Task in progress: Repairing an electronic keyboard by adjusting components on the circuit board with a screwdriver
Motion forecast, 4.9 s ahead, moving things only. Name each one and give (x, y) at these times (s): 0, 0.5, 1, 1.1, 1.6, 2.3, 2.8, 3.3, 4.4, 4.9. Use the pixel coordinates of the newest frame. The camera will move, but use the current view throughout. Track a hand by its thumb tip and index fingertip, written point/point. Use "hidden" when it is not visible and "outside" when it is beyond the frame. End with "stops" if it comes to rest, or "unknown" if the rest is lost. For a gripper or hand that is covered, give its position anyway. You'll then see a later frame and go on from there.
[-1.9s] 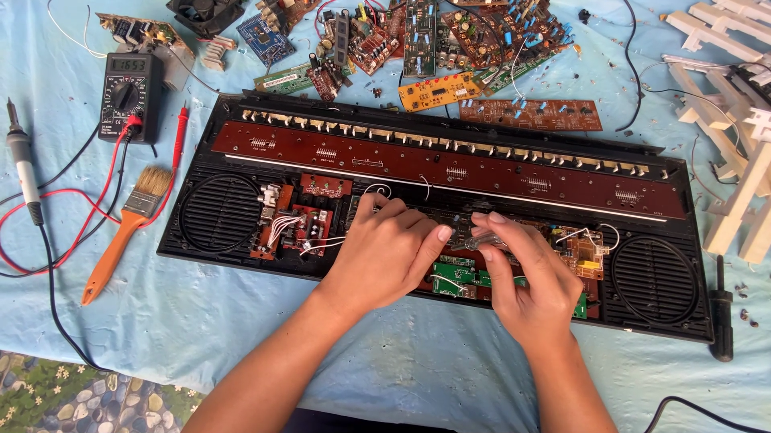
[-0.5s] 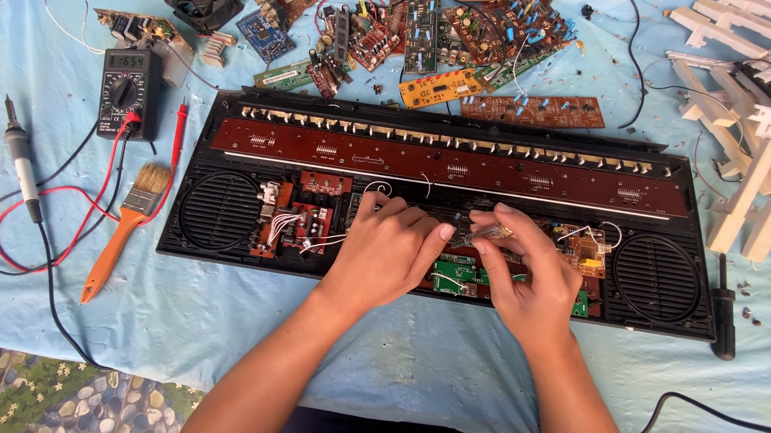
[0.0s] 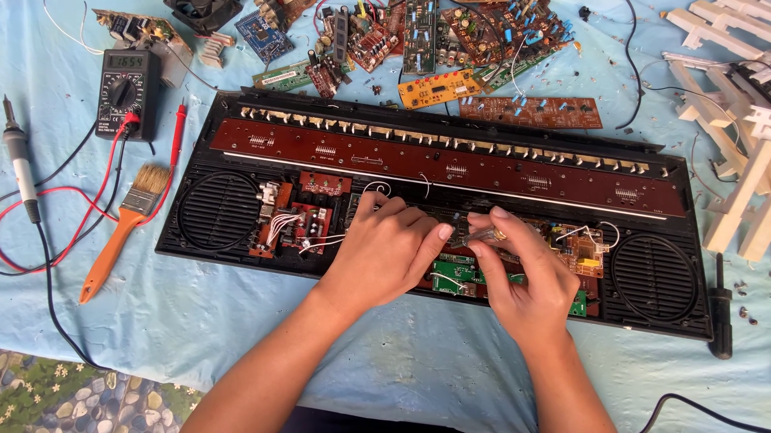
right hand: (478, 239)/(494, 209) (478, 239)/(497, 209) (479, 237)/(496, 207) (479, 236)/(496, 206) (478, 226)/(499, 186) (475, 233)/(489, 201) (473, 236)/(485, 205) (475, 235)/(491, 203) (478, 235)/(497, 202) (478, 234)/(497, 199)

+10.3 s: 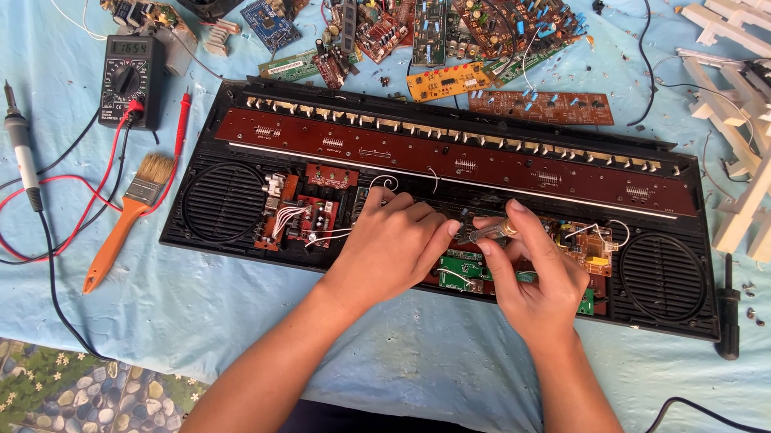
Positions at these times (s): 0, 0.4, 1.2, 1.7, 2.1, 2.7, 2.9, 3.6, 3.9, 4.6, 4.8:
clear-handled tester screwdriver: (485, 231) (484, 232) (488, 226) (489, 224) (488, 225) (489, 224) (510, 228) (557, 219) (578, 218) (583, 227) (579, 226)
left hand: (456, 226)/(441, 230) (455, 226)/(441, 231) (456, 226)/(442, 230) (456, 227)/(441, 232) (457, 227)/(442, 232) (457, 227)/(442, 230) (449, 226)/(453, 218) (472, 235)/(456, 238) (423, 211)/(404, 233) (439, 211)/(408, 218) (420, 196)/(385, 224)
right hand: (488, 238)/(510, 202) (489, 237)/(508, 199) (489, 231)/(512, 194) (489, 229)/(513, 190) (487, 232)/(511, 188) (489, 231)/(515, 190) (512, 234)/(570, 191) (584, 221)/(640, 194) (610, 223)/(665, 202) (611, 231)/(680, 211) (602, 232)/(673, 212)

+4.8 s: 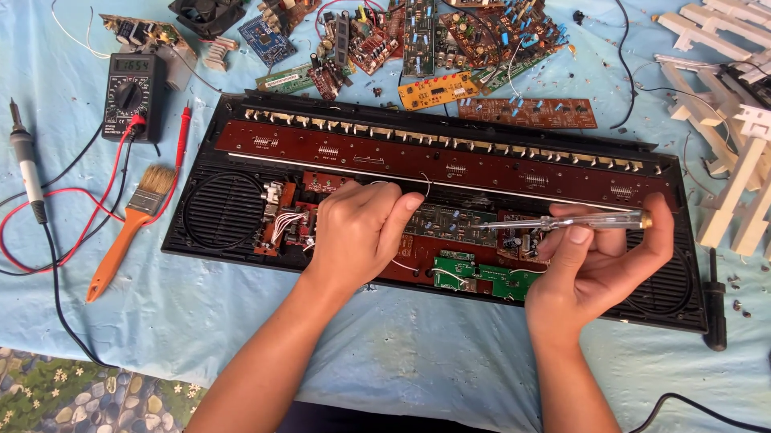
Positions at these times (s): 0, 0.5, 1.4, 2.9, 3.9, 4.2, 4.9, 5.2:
clear-handled tester screwdriver: (564, 223) (525, 221) (510, 223) (503, 225) (525, 237) (516, 233) (488, 231) (485, 236)
left hand: (412, 197)/(380, 224) (412, 214)/(444, 190) (429, 237)/(443, 202) (426, 216)/(441, 200) (411, 199)/(380, 220) (413, 204)/(387, 220) (432, 216)/(401, 233) (438, 220)/(407, 236)
right hand: (585, 227)/(649, 206) (519, 226)/(566, 213) (486, 218)/(533, 212) (484, 219)/(528, 214) (533, 238)/(587, 211) (524, 237)/(568, 206) (497, 235)/(519, 194) (484, 240)/(512, 199)

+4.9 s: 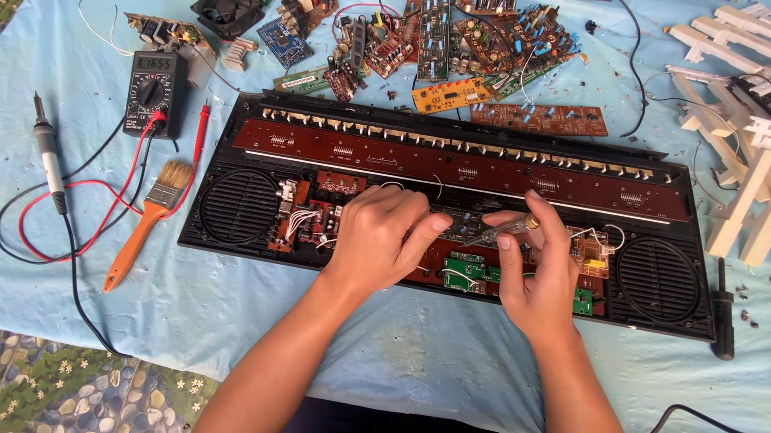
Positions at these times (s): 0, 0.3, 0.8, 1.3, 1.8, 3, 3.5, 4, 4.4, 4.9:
clear-handled tester screwdriver: (500, 232) (497, 237) (496, 239) (534, 239) (559, 245) (560, 247) (563, 245) (544, 234) (537, 234) (537, 231)
left hand: (447, 215)/(415, 232) (453, 220)/(420, 235) (462, 228)/(426, 242) (476, 248)/(451, 243) (481, 281)/(466, 245) (453, 291)/(479, 245) (478, 313)/(481, 250) (479, 264)/(469, 238) (478, 258)/(467, 240) (473, 251)/(467, 235)
right hand: (508, 237)/(532, 197) (496, 241)/(525, 201) (483, 239)/(501, 230) (538, 237)/(552, 219) (573, 251)/(580, 219) (572, 255)/(582, 230) (579, 253)/(608, 220) (554, 234)/(587, 207) (538, 232)/(573, 207) (542, 230)/(576, 207)

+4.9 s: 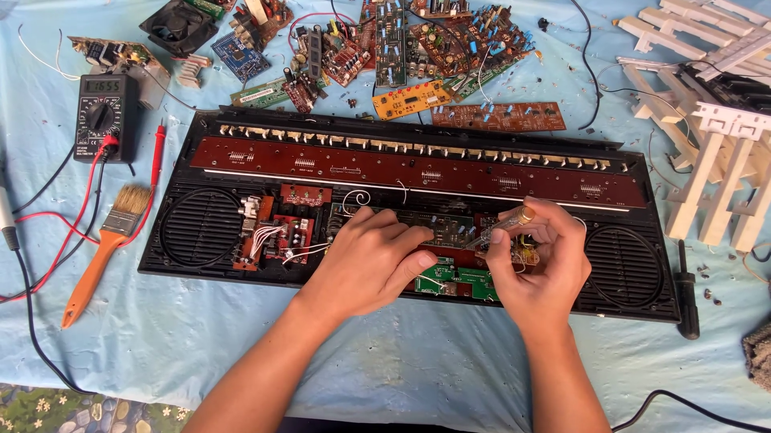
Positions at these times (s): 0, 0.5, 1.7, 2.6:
clear-handled tester screwdriver: (498, 231) (497, 230) (463, 239) (444, 252)
left hand: (434, 257)/(432, 240) (431, 253)/(431, 235) (404, 220)/(406, 220) (371, 193)/(382, 189)
right hand: (502, 229)/(531, 205) (501, 229)/(529, 204) (463, 244)/(490, 221) (444, 253)/(443, 241)

